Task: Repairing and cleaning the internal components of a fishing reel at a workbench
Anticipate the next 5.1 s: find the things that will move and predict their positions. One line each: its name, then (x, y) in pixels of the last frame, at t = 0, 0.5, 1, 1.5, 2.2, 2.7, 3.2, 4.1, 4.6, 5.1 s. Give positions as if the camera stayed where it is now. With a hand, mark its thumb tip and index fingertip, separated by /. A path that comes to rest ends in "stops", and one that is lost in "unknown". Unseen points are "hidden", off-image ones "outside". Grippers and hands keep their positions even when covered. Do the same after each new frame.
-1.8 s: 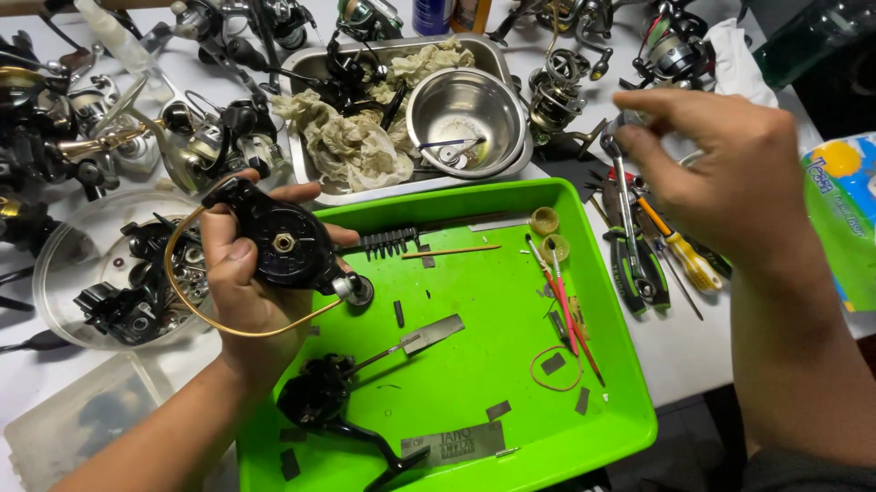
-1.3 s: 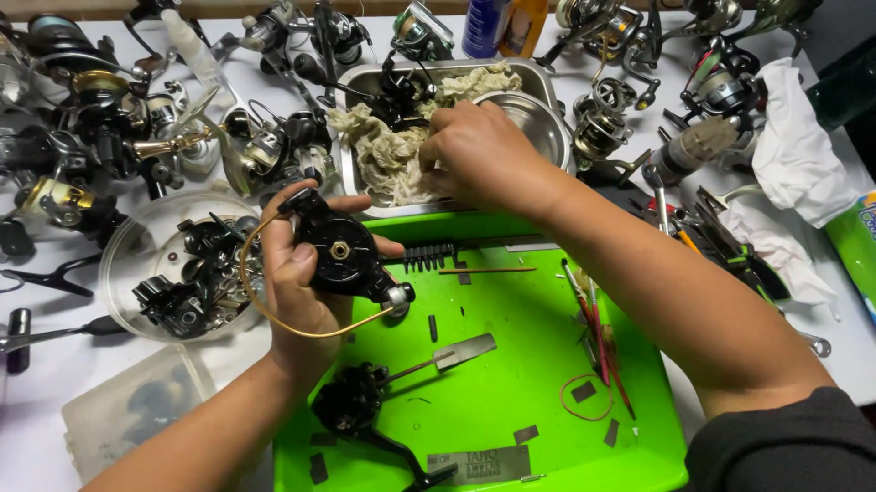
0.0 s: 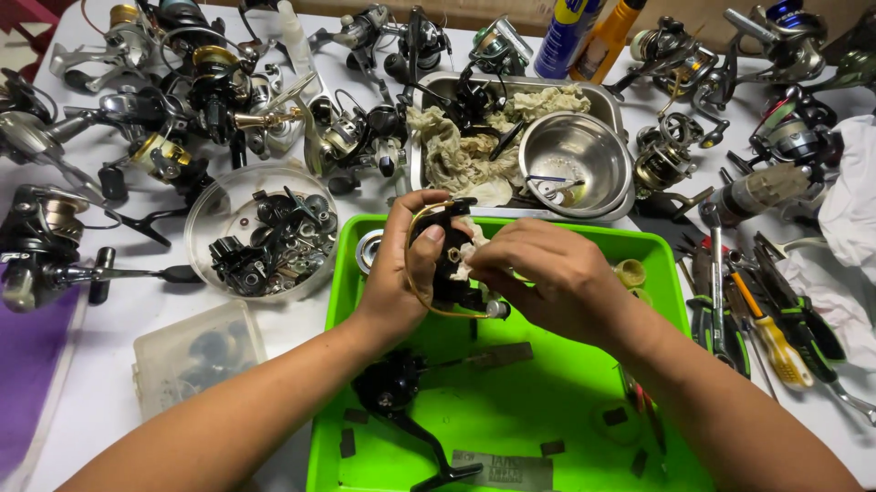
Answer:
black reel rotor with gold bail wire: (450, 260) (461, 279) (462, 283) (463, 266) (472, 274) (465, 275) (466, 278) (458, 273) stops
crumpled off-white rag: (468, 246) (464, 254) (465, 265) (471, 255) (469, 263) (469, 261) (466, 327) (471, 312) (464, 332) (481, 319)
left hand: (438, 231)/(448, 198) (445, 237)/(462, 209) (438, 236)/(461, 213) (436, 233)/(456, 207) (450, 242)/(467, 209) (439, 231)/(460, 205) (443, 235)/(464, 209) (441, 235)/(462, 213) (436, 234)/(452, 206) (438, 235)/(451, 211)
right hand: (477, 267)/(465, 267) (473, 265)/(458, 266) (481, 276)/(461, 274) (487, 262)/(474, 264) (476, 268)/(469, 258) (473, 268)/(469, 266) (471, 268)/(475, 262) (486, 266)/(481, 262) (487, 285)/(483, 282) (486, 284)/(485, 287)

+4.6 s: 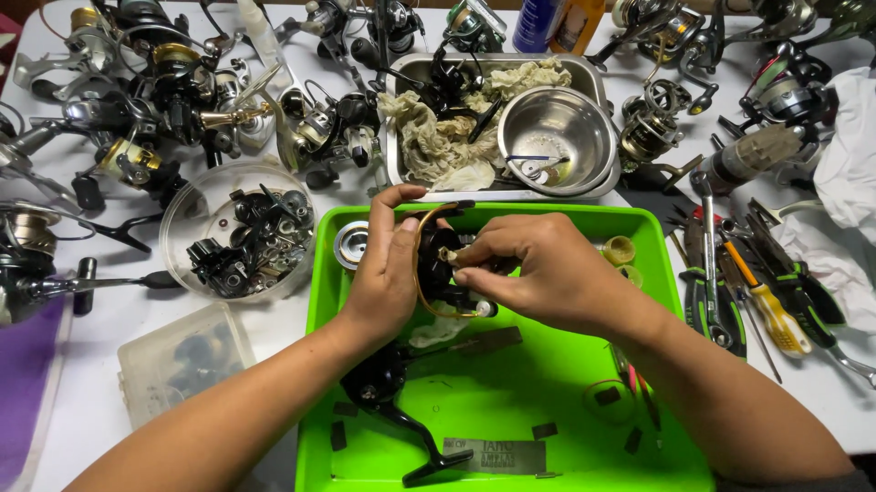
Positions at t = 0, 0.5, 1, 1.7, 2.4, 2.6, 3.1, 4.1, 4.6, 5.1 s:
black reel rotor with gold bail wire: (439, 262) (436, 260) (436, 261) (424, 249) (433, 233) (433, 232) (451, 221) (510, 351) stops
crumpled off-white rag: (445, 321) (461, 306) (457, 319) (509, 208) (423, 137) (438, 150) stops
left hand: (411, 223)/(426, 194) (413, 224)/(426, 199) (423, 225)/(435, 197) (404, 215)/(423, 197) (413, 225)/(418, 185) (413, 232)/(419, 186) (431, 234)/(429, 185) (486, 391)/(505, 317) (481, 380)/(496, 315) (481, 388)/(494, 319)
right hand: (464, 272)/(459, 269) (463, 271)/(461, 274) (445, 274)/(441, 270) (535, 155)/(536, 148) (443, 179)/(434, 177) (468, 140)/(452, 132) (521, 235)/(500, 225) (542, 322)/(521, 310) (547, 342)/(528, 317) (544, 343)/(524, 318)

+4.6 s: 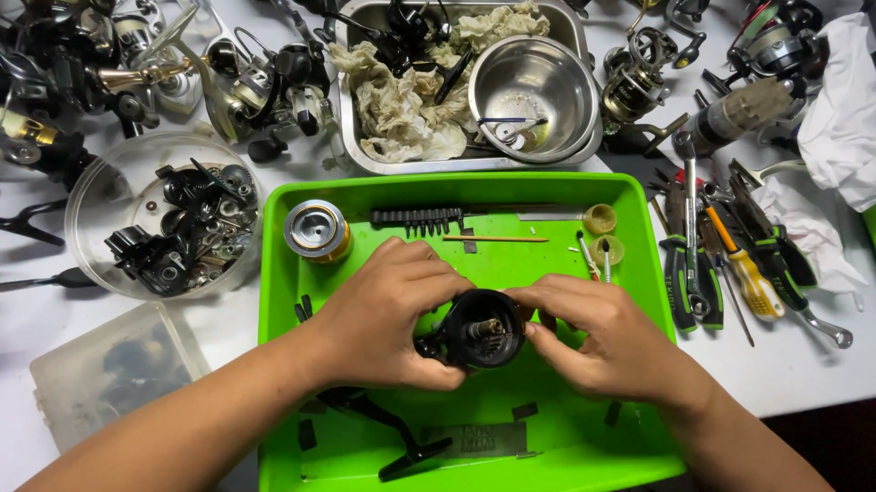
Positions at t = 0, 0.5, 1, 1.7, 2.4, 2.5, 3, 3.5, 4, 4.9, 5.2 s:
black reel rotor with gold bail wire: (482, 329) (483, 333) (478, 322) (399, 232) (473, 303) (472, 303) (474, 307) (474, 309) stops
thin wooden stick: (495, 239) (495, 239) (495, 239) (504, 242) (513, 226) (543, 214) (561, 281) (543, 295) (524, 307) (537, 300) (544, 305)
left hand: (456, 372)/(471, 301) (456, 380)/(469, 305) (452, 365)/(476, 289) (421, 284)/(393, 197) (456, 361)/(470, 260) (458, 360)/(469, 259) (463, 362)/(469, 267) (466, 365)/(470, 271) (463, 362)/(470, 271) (462, 365)/(470, 272) (464, 372)/(470, 274)
right hand: (526, 327)/(505, 300) (523, 327)/(501, 301) (526, 318)/(509, 294) (564, 257)/(558, 244) (532, 237)/(539, 227) (557, 237)/(555, 224) (540, 303)/(544, 280) (521, 310)/(523, 295) (508, 314)/(503, 311) (513, 313)/(504, 307) (521, 314)/(514, 311)

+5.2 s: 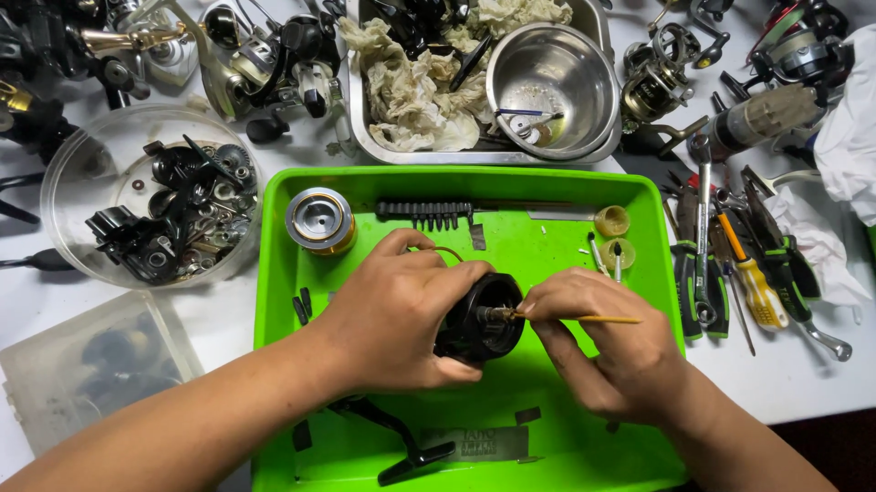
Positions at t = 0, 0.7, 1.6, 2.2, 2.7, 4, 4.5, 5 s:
thin wooden stick: (575, 317) (567, 314) (590, 332) (577, 349) (575, 358) (568, 358) (580, 366) (564, 361)
right hand: (540, 322)/(533, 318) (539, 330)/(540, 322) (553, 336)/(563, 346) (539, 350)/(547, 352) (536, 357)/(543, 353) (530, 357)/(536, 356) (534, 359)/(550, 362) (523, 364)/(533, 361)

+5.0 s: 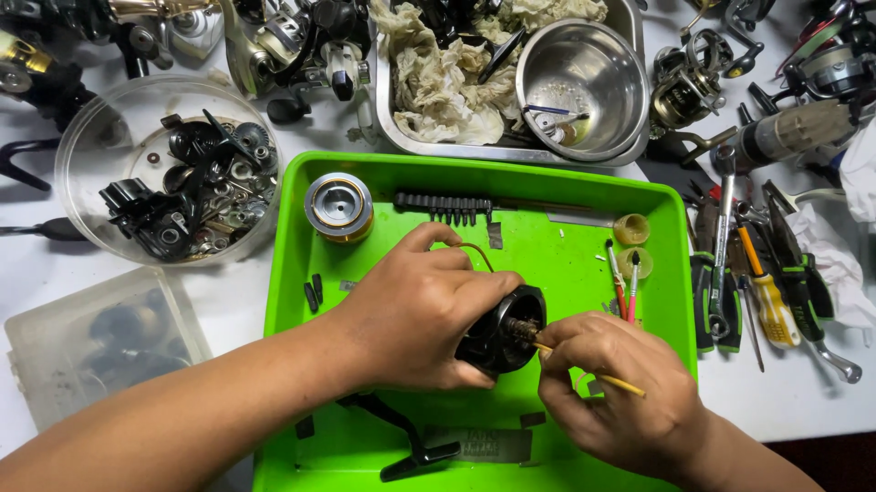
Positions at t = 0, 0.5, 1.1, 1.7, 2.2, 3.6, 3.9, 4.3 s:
black reel rotor with gold bail wire: (505, 329) (504, 326) (503, 329) (504, 330) (505, 333) (505, 298) (509, 297) (502, 300)
thin wooden stick: (586, 368) (603, 349) (592, 355) (596, 360) (593, 370) (630, 341) (646, 346) (633, 341)
left hand: (484, 377)/(510, 286) (482, 377)/(509, 283) (478, 380)/(509, 281) (479, 379)/(509, 285) (482, 375)/(513, 289) (492, 333)/(517, 259) (486, 346)/(516, 253) (490, 355)/(509, 261)
right hand: (542, 368)/(553, 365) (552, 350)/(566, 350) (544, 360)/(555, 357) (557, 360)/(570, 360) (553, 369)/(570, 373) (592, 340)/(578, 334) (609, 342)/(591, 334) (599, 336)/(584, 327)

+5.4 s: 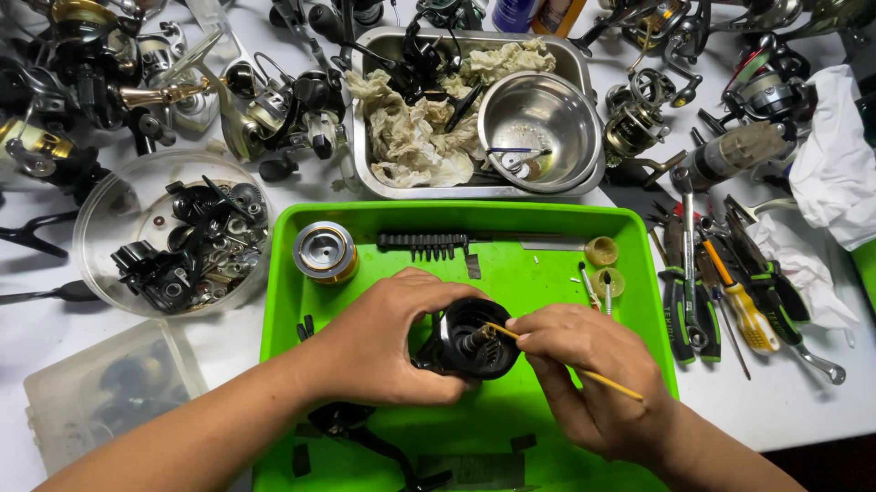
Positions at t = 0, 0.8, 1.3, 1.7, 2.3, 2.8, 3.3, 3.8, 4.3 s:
thin wooden stick: (567, 361) (580, 353) (568, 355) (565, 353) (557, 360) (549, 347) (544, 346) (562, 337) (556, 350)
left hand: (465, 386)/(494, 312) (456, 384)/(492, 308) (462, 381)/(490, 306) (462, 382)/(490, 306) (463, 386)/(483, 307) (467, 392)/(480, 301) (466, 388)/(478, 300) (467, 384)/(481, 301) (470, 389)/(484, 307)
right hand: (530, 357)/(521, 348) (548, 354)/(547, 339) (536, 355)/(550, 343) (532, 359)/(543, 348) (528, 361)/(534, 353) (525, 354)/(528, 348) (517, 352)/(520, 343) (534, 345)/(545, 343) (527, 357)/(536, 352)

